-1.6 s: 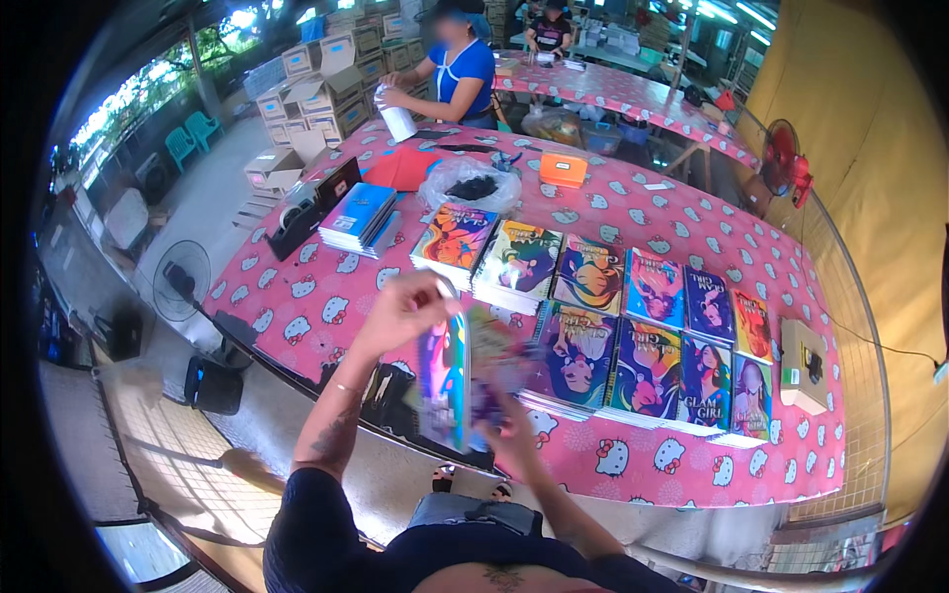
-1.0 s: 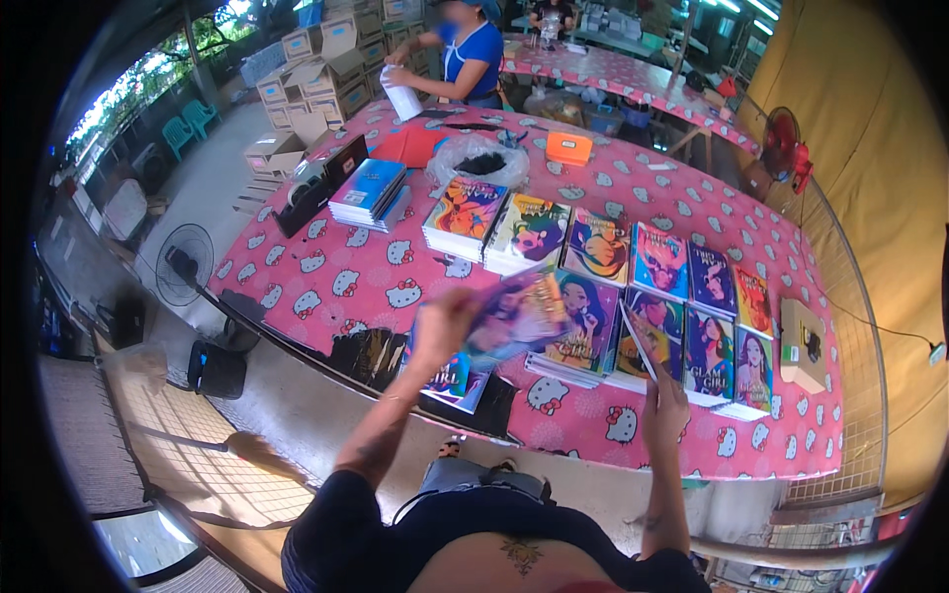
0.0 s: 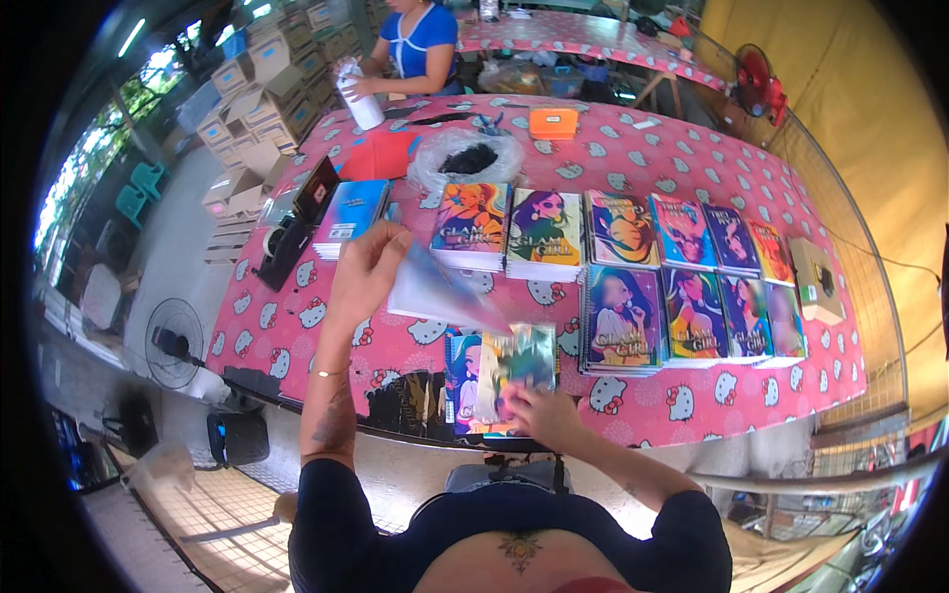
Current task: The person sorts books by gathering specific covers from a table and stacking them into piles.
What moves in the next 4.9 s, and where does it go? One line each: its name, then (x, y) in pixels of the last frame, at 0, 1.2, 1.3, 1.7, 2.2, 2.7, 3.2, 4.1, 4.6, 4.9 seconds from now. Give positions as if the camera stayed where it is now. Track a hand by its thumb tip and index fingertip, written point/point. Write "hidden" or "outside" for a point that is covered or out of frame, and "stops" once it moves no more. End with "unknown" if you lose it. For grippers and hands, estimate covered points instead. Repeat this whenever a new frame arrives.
orange-haired portrait Glam Girl notebook: (620, 230) (475, 369) (479, 383) (495, 364) (495, 364) hidden hidden hidden hidden hidden
pink and cyan Glam Girl notebook: (682, 231) (524, 378) (528, 380) hidden hidden hidden hidden hidden hidden hidden
dark violet Glam Girl notebook: (731, 242) (731, 242) (731, 242) (731, 242) (713, 214) (495, 373) (480, 369) (496, 389) (498, 397) (465, 428)
red and yellow Glam Girl notebook: (771, 252) (771, 252) (771, 252) (771, 252) (779, 230) (538, 375) (536, 349) (496, 373) hidden hidden
left hand: (412, 241)/(413, 237) (494, 301)/(499, 278) (505, 320)/(511, 296) (679, 243)/(668, 224) (692, 201)/(686, 194) (524, 298)/(529, 270) (452, 345)/(442, 323) (473, 381)/(449, 332) (507, 387)/(496, 332) (434, 411)/(448, 383)
right hand: (519, 413)/(511, 395) (526, 423)/(538, 382) (525, 425)/(536, 384) (746, 269)/(753, 261) (796, 244)/(805, 228) (538, 402)/(552, 365) (515, 369)/(521, 352) (509, 387)/(532, 341) (510, 387)/(535, 343) (508, 359)/(483, 359)

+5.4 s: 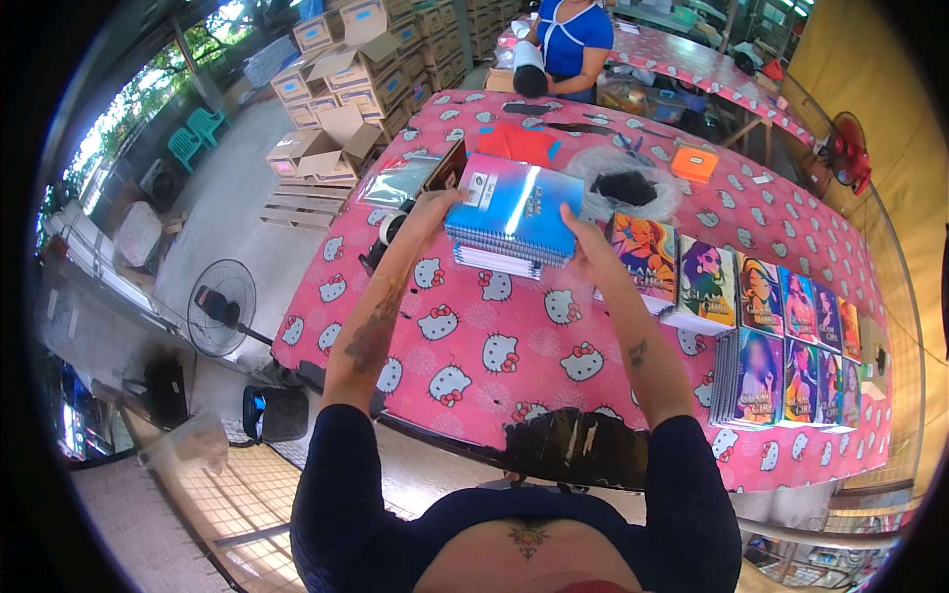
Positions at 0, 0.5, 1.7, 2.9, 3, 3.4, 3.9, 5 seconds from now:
purple Glam Girl notebook: (759, 377) (759, 377) (759, 377) (737, 374) (728, 361) (651, 427) (647, 424) hidden
navy and yellow Glam Girl notebook: (801, 382) (801, 382) (801, 382) (804, 380) (798, 383) (686, 433) (687, 429) hidden
orange and purple Glam Girl notebook: (644, 255) (644, 255) (644, 255) (644, 255) (644, 255) (644, 255) (627, 262) (644, 420)
cream and green Glam Girl notebook: (707, 280) (707, 280) (707, 280) (707, 280) (707, 280) (707, 280) (681, 339) hidden
orange-haired portrait Glam Girl notebook: (761, 295) (761, 295) (761, 295) (761, 295) (761, 295) (761, 295) (761, 295) (581, 310)
pink and cyan Glam Girl notebook: (799, 305) (799, 305) (799, 305) (799, 305) (799, 305) (799, 305) (799, 305) (674, 444)
left hand: (463, 192)/(470, 200) (433, 215)/(457, 230) (816, 438)/(836, 415) (707, 376)/(692, 362) (691, 380)/(682, 360) (604, 431)/(606, 398) (594, 295)/(603, 277) (633, 360)/(632, 336)
right hand: (564, 209)/(555, 215) (558, 229)/(545, 243) (844, 395)/(848, 390) (779, 390)/(787, 371) (789, 397)/(795, 373) (687, 427)/(679, 417) (713, 375)/(714, 360) (700, 437)/(693, 425)

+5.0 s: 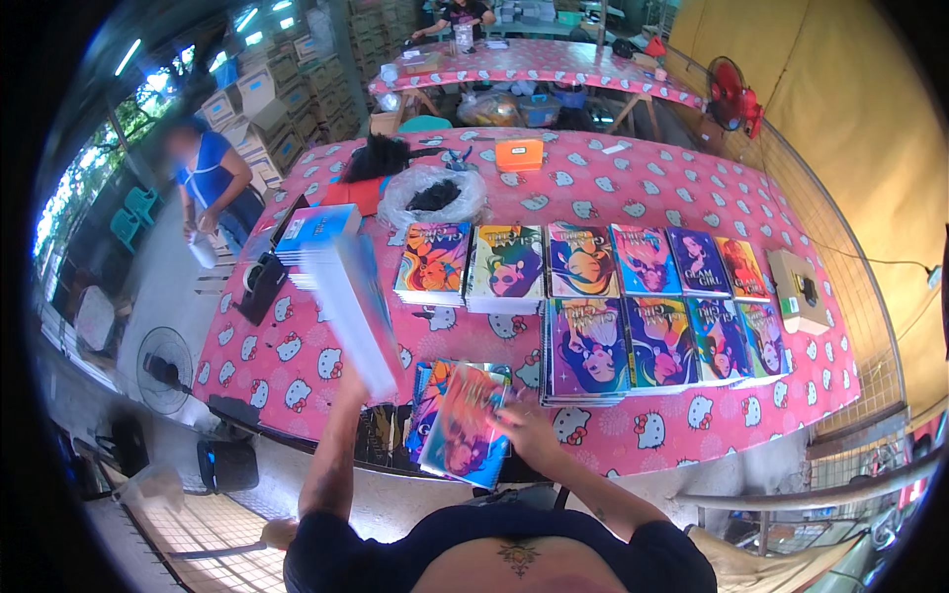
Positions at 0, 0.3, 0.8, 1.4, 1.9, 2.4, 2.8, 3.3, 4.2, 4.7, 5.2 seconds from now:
orange-haired portrait Glam Girl notebook: (353, 311) (460, 418) (450, 406) hidden hidden hidden hidden hidden hidden hidden hidden
pink and cyan Glam Girl notebook: (469, 425) (503, 441) hidden hidden hidden hidden hidden hidden hidden hidden hidden
dark violet Glam Girl notebook: (697, 261) (697, 261) (647, 276) (441, 377) (451, 413) (438, 419) (457, 424) (478, 423) (285, 236) hidden hidden
red and yellow Glam Girl notebook: (743, 268) (743, 268) (748, 269) (492, 417) (503, 417) (451, 405) (457, 413) hidden hidden hidden hidden
left hand: (398, 346)/(399, 326) (447, 390)/(437, 358) (627, 273)/(605, 254) (429, 384)/(414, 365) (430, 382)/(433, 381) (430, 418)/(418, 376) (447, 416)/(419, 368) (480, 427)/(462, 361) (284, 246)/(284, 227) (306, 261)/(307, 235) (631, 401)/(651, 360)
right hand: (522, 420)/(505, 407) (628, 309)/(635, 290) (726, 274)/(735, 266) (534, 416)/(519, 400) (505, 398)/(510, 389) (477, 424)/(498, 376) (473, 418)/(500, 372) (472, 420)/(499, 378) (319, 192)/(324, 191) (350, 194)/(359, 193) (749, 345)/(764, 344)

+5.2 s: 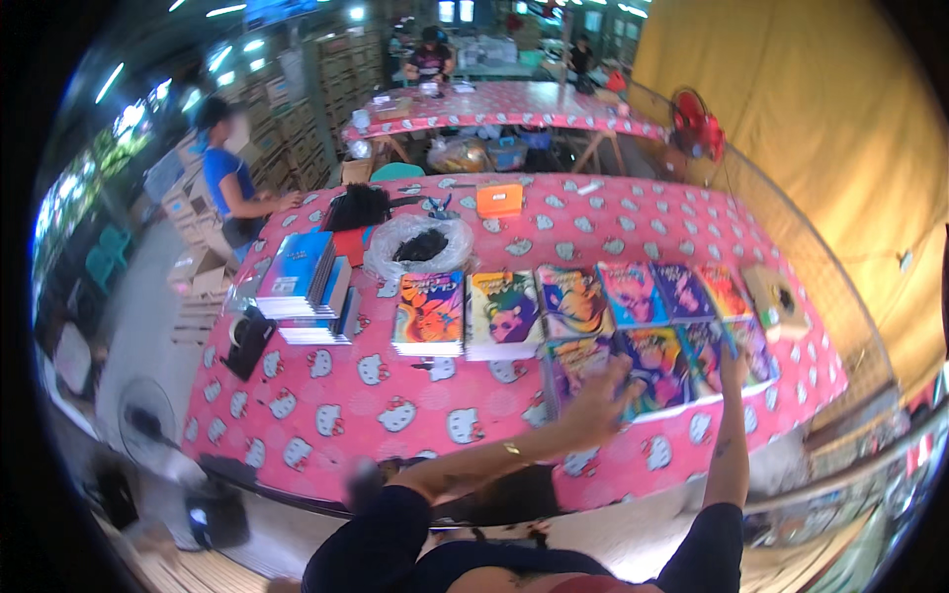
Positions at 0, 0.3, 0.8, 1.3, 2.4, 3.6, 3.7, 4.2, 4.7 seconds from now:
blue and teal Glam Girl notebook: (703, 357) (685, 343) (541, 456) (430, 454) hidden hidden hidden hidden hidden
lilac and green Glam Girl notebook: (752, 351) (726, 331) (735, 342) (500, 451) hidden hidden hidden hidden hidden
purple Glam Girl notebook: (578, 374) (578, 374) (578, 374) (578, 374) (437, 457) hidden hidden hidden hidden
orange-haired portrait Glam Girl notebook: (574, 301) (574, 301) (574, 301) (574, 301) (574, 301) (551, 291) (528, 289) (442, 461) (456, 434)
pink and cyan Glam Girl notebook: (632, 294) (632, 294) (632, 294) (632, 294) (632, 294) (618, 288) (620, 281) (498, 450) hidden
left hand: (628, 422)/(642, 380) (678, 395)/(683, 376) (462, 375)/(472, 365) (460, 421)/(450, 405) (425, 394)/(411, 373) (535, 310)/(511, 302) (499, 293)/(491, 281) (475, 402)/(475, 389) (656, 292)/(637, 282)
right hand: (724, 345)/(737, 341) (734, 354)/(749, 339) (748, 358)/(748, 337) (544, 478)/(545, 435) (489, 410)/(488, 389) (639, 299)/(651, 279) (638, 287)/(644, 267) (508, 481)/(514, 451) (736, 289)/(749, 285)

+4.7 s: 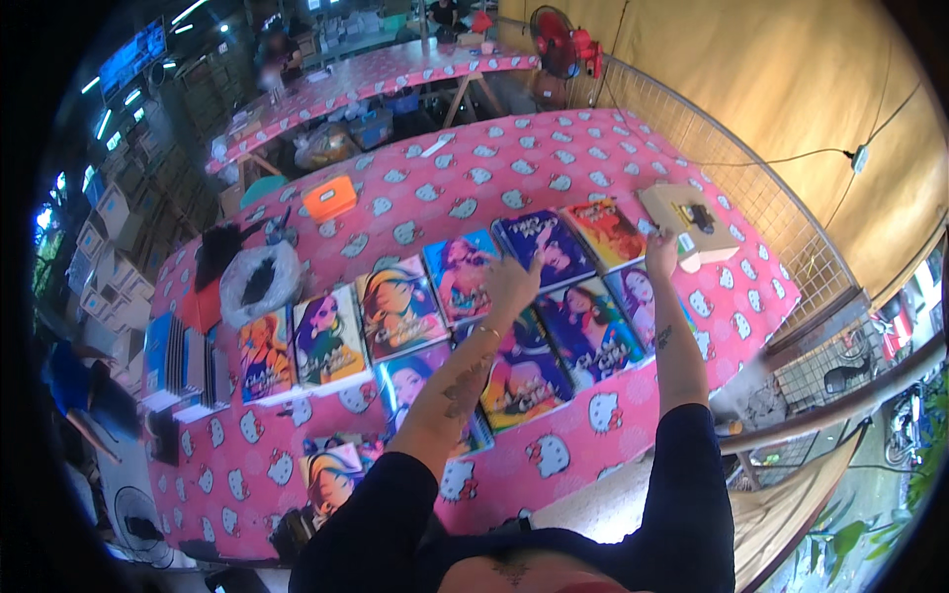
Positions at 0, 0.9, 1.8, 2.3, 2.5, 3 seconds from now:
dark violet Glam Girl notebook: (546, 248) (338, 518) (339, 532) (350, 534) (341, 534) (238, 546)
red and yellow Glam Girl notebook: (608, 233) (391, 503) (340, 513) hidden hidden hidden
left hand: (530, 263)/(503, 255) (322, 462)/(312, 448) (329, 529)/(290, 483) (361, 532)/(286, 483) (348, 524)/(307, 479) (184, 524)/(171, 507)
right hand: (646, 232)/(662, 223) (399, 503)/(407, 481) (350, 524)/(344, 461) (348, 516)/(348, 468) (352, 515)/(349, 470) (261, 475)/(260, 472)

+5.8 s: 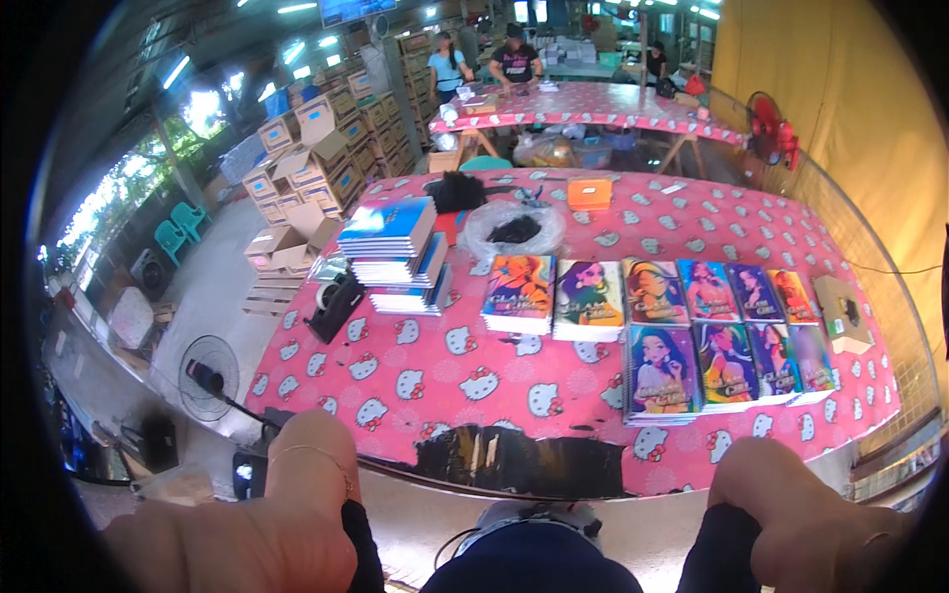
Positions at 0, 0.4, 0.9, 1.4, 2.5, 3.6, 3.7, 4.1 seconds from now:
blue and teal Glam Girl notebook: (774, 359) (774, 359) (774, 359) (650, 351) (572, 446) hidden hidden hidden
lilac and green Glam Girl notebook: (813, 357) (813, 357) (813, 357) (741, 375) (611, 439) hidden hidden hidden
purple Glam Girl notebook: (663, 369) (663, 369) (663, 369) (663, 369) (509, 333) hidden hidden hidden
orange and purple Glam Girl notebook: (519, 286) (519, 286) (519, 286) (519, 286) (519, 286) (515, 352) (540, 439) (554, 449)
cream and green Glam Girl notebook: (589, 294) (589, 294) (589, 294) (589, 294) (589, 294) (554, 447) (585, 455) hidden

